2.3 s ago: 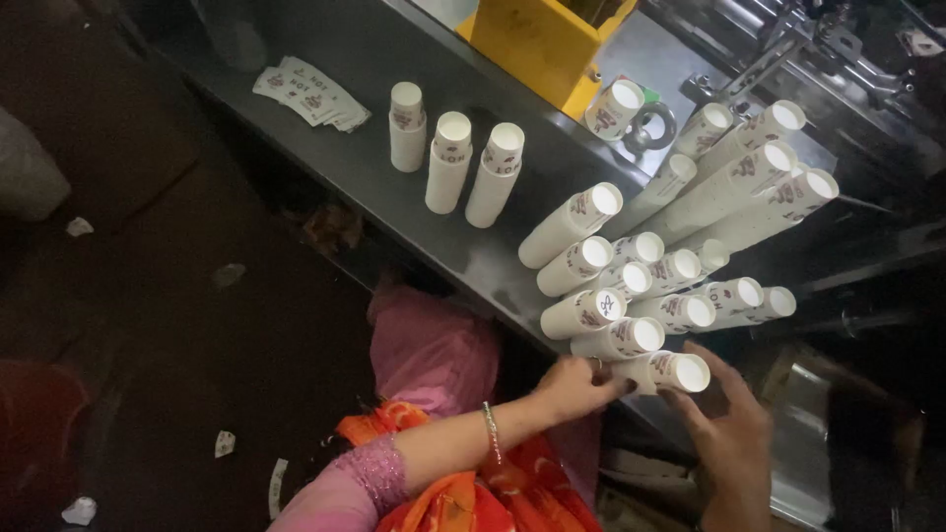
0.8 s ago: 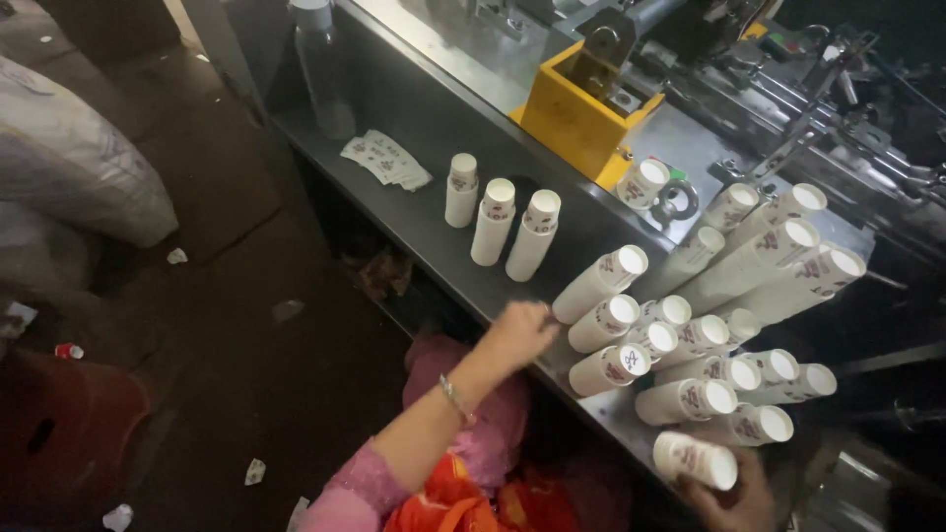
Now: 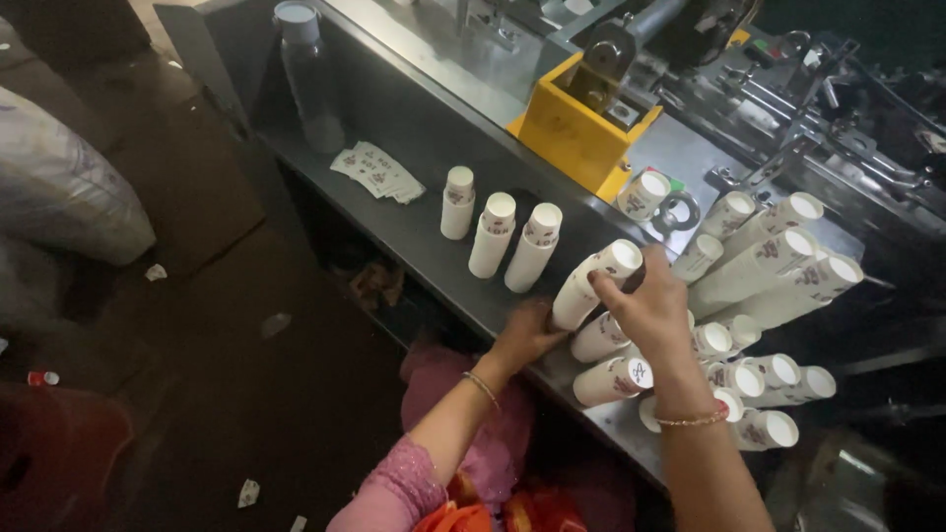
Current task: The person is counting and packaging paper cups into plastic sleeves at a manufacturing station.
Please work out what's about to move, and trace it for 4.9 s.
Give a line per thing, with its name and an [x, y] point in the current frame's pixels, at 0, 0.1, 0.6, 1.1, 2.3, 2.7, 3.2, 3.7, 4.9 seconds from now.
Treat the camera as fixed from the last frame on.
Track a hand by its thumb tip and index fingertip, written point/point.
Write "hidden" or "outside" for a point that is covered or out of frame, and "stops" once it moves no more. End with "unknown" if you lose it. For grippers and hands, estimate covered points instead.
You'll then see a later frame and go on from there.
paper cup stack 1: [532, 248] [532, 248] [532, 248] [532, 248] [532, 248] [538, 247] [542, 290] [607, 408] [658, 444]
paper cup stack 3: [594, 284] [594, 293] [674, 447] [670, 418] [714, 494] [638, 420] [635, 412] stops
paper cup stack 4: [683, 409] [683, 409] hidden hidden [692, 447] stops
left hand: [568, 334]/[559, 312] [564, 339]/[556, 324] [618, 469]/[625, 442] [613, 433]/[604, 429] [653, 474]/[641, 464] [525, 283]/[512, 278] [518, 333]/[504, 304] [534, 437]/[561, 403] [593, 457]/[589, 401]
right hand: [594, 275]/[625, 263] [595, 289]/[622, 272] [668, 483]/[670, 423] [664, 437]/[695, 406] [661, 483]/[679, 453] [616, 434]/[640, 424] [651, 484]/[647, 464] [581, 437]/[585, 389] [619, 445]/[625, 410]

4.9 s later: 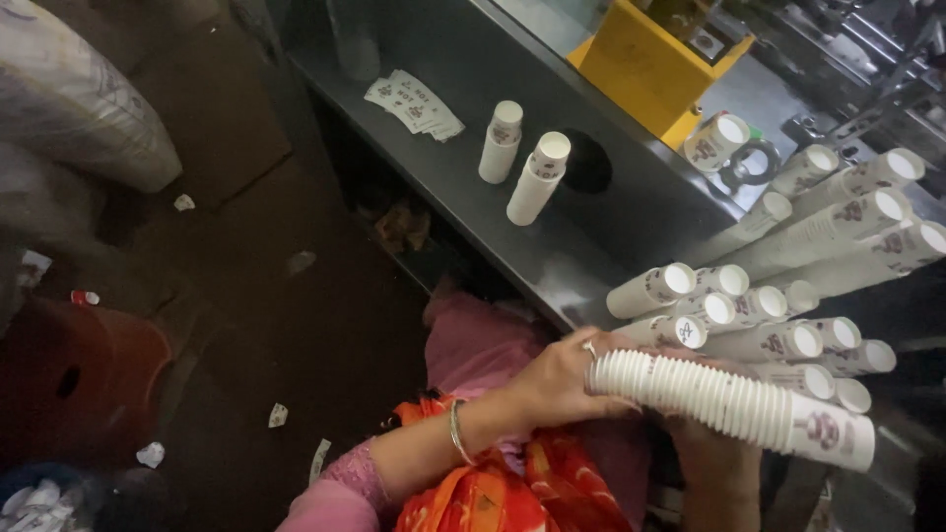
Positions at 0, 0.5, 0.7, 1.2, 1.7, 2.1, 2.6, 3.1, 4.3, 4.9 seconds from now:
paper cup stack 1: [727, 402] [753, 438] [802, 450] [780, 434] [886, 144] [794, 79] [794, 339] [803, 489] [752, 396] [809, 410]
left hand: [630, 408]/[631, 351] [630, 422]/[638, 373] [631, 422]/[643, 379] [635, 423]/[649, 390] [595, 308]/[620, 307] [576, 260]/[616, 292] [624, 315]/[661, 361] [693, 483]/[702, 427] [657, 389]/[646, 383] [699, 395]/[685, 409]
right hand: [662, 398]/[671, 364] outside/[701, 490] unknown

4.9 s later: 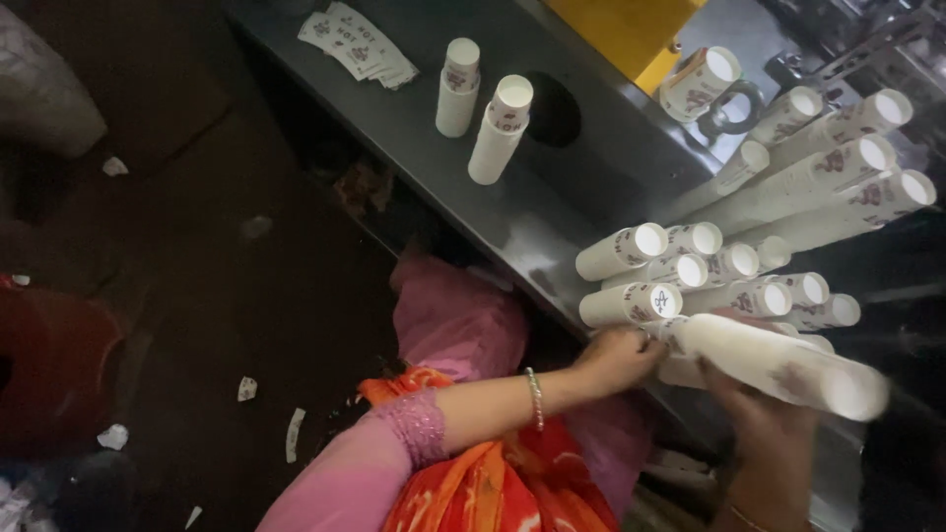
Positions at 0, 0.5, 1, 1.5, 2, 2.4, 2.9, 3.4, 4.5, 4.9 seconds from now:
paper cup stack 1: [776, 365] [786, 463] [790, 461] [845, 299] [861, 31] [719, 399] [637, 341] [642, 341] [648, 332] [656, 341]
paper cup stack 2: [500, 130] [500, 130] [500, 130] [500, 130] [500, 130] [500, 130] [500, 130] [500, 130] [668, 406] [788, 362]
left hand: [666, 346]/[652, 359] [669, 409]/[669, 413] [655, 407]/[662, 408] [591, 307]/[601, 303] [543, 271]/[555, 272] [610, 352]/[613, 361] [589, 311]/[579, 304] [529, 238]/[517, 227] [590, 405]/[584, 376] [632, 346]/[621, 345]
right hand: [704, 369]/[726, 333] [689, 437]/[741, 393] [693, 422]/[746, 391] [755, 316]/[806, 279] [744, 78]/[775, 37] [716, 390]/[731, 362] [604, 356]/[625, 338] [631, 368]/[646, 353] [608, 407]/[620, 386] [710, 365]/[744, 335]

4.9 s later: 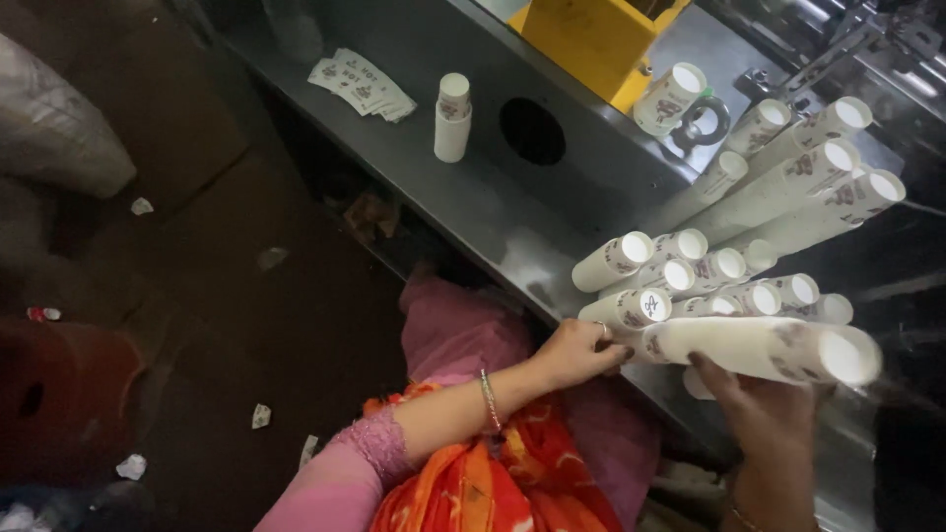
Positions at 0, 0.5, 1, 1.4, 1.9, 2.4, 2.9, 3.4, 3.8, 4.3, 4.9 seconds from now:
paper cup stack 2: [761, 349] [739, 345] [807, 402] [686, 372] [705, 377] [702, 376] [731, 372] stops
short paper cup stack: hidden hidden hidden hidden hidden [785, 425] [592, 323] [564, 253] [572, 254] stops
clear plastic sleeve: hidden hidden hidden hidden hidden hidden hidden [845, 446] [696, 469] [743, 520] [711, 442]
left hand: [627, 350]/[618, 351] [641, 351]/[634, 362] [624, 361]/[608, 369] [621, 367]/[613, 364] [668, 388]/[647, 394] [659, 393]/[645, 408] [561, 340]/[557, 320] [539, 285]/[528, 284] [683, 431]/[674, 422] [665, 411]/[667, 414] [669, 422]/[674, 420]
right hand: [702, 363]/[733, 332] [676, 359]/[695, 325] [706, 397]/[738, 365] [645, 395]/[659, 365] [702, 397]/[729, 365] [737, 438]/[773, 412] [812, 418]/[812, 409] [838, 447]/[845, 442] [719, 493]/[700, 486] [693, 443]/[672, 440] [720, 412]/[711, 412]

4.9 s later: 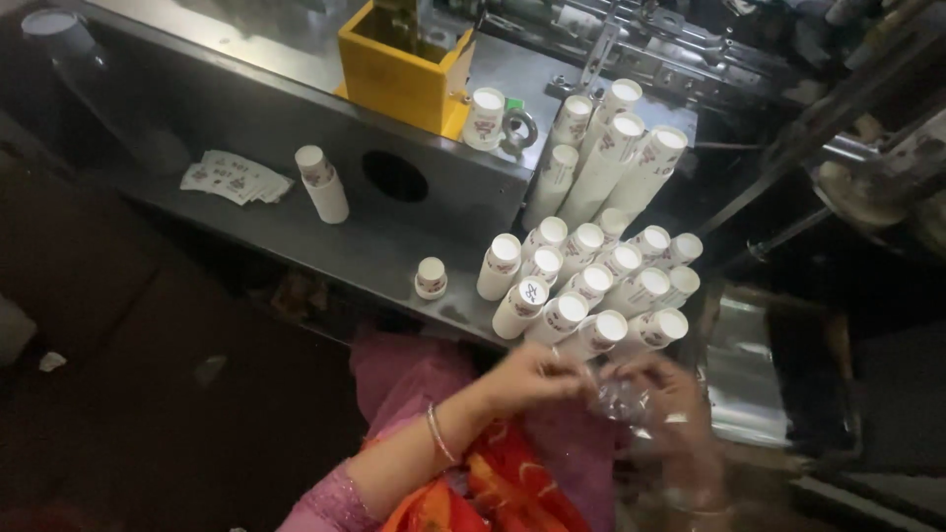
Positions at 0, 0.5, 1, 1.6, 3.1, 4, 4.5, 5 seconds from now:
paper cup stack 2: [594, 335] [572, 380] [559, 459] hidden hidden hidden hidden hidden
paper cup stack 4: [650, 332] [650, 332] [650, 332] [650, 332] [598, 348] [588, 347] [588, 347] [583, 373]
clear plastic sleeve: [628, 402] [602, 373] [563, 443] hidden hidden hidden hidden hidden
clear plastic sleeve: hidden hidden hidden hidden [601, 461] [596, 434] [623, 427] [596, 375]
left hand: [588, 398]/[593, 395] [540, 368]/[542, 365] [575, 395]/[586, 392] [587, 423]/[590, 417] [583, 443]/[576, 433] [575, 405]/[583, 405] [589, 424]/[589, 419] [547, 372]/[549, 367]
right hand: [627, 373]/[622, 375] [587, 366]/[588, 354] [615, 408]/[610, 398] [705, 463]/[700, 454] [611, 353]/[631, 337] [609, 430]/[608, 424] [607, 379]/[603, 380] [599, 362]/[598, 351]

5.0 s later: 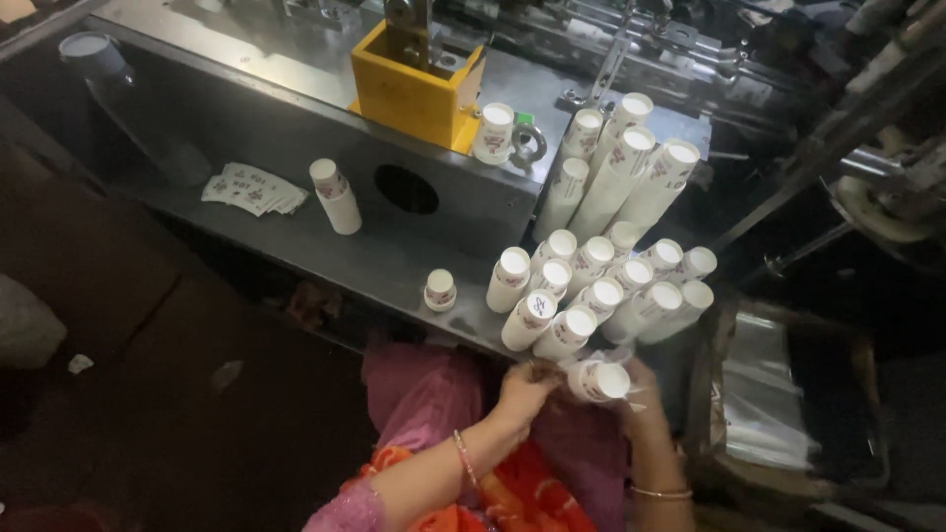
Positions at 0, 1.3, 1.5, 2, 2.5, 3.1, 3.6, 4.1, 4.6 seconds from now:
paper cup stack 5: [645, 310] [645, 310] [645, 310] [645, 310] [635, 316] [607, 352] [598, 362] stops
clear plastic sleeve: hidden hidden hidden [654, 431] [583, 405] [585, 471] [586, 462] [597, 451] [595, 415]
left hand: [560, 379]/[561, 374] [600, 438]/[604, 433] [587, 431]/[591, 427] [623, 410]/[625, 412] [594, 399]/[582, 413] [595, 450]/[595, 444] [587, 448]/[597, 440] [584, 420]/[595, 409] [596, 473]/[595, 467]
right hand: [612, 369]/[611, 358] [760, 399]/[764, 401] [720, 386]/[723, 376] [662, 438]/[657, 433] [652, 324]/[660, 309] [618, 356]/[633, 349] [626, 359]/[643, 349] [614, 458]/[610, 463] [596, 406]/[600, 412]

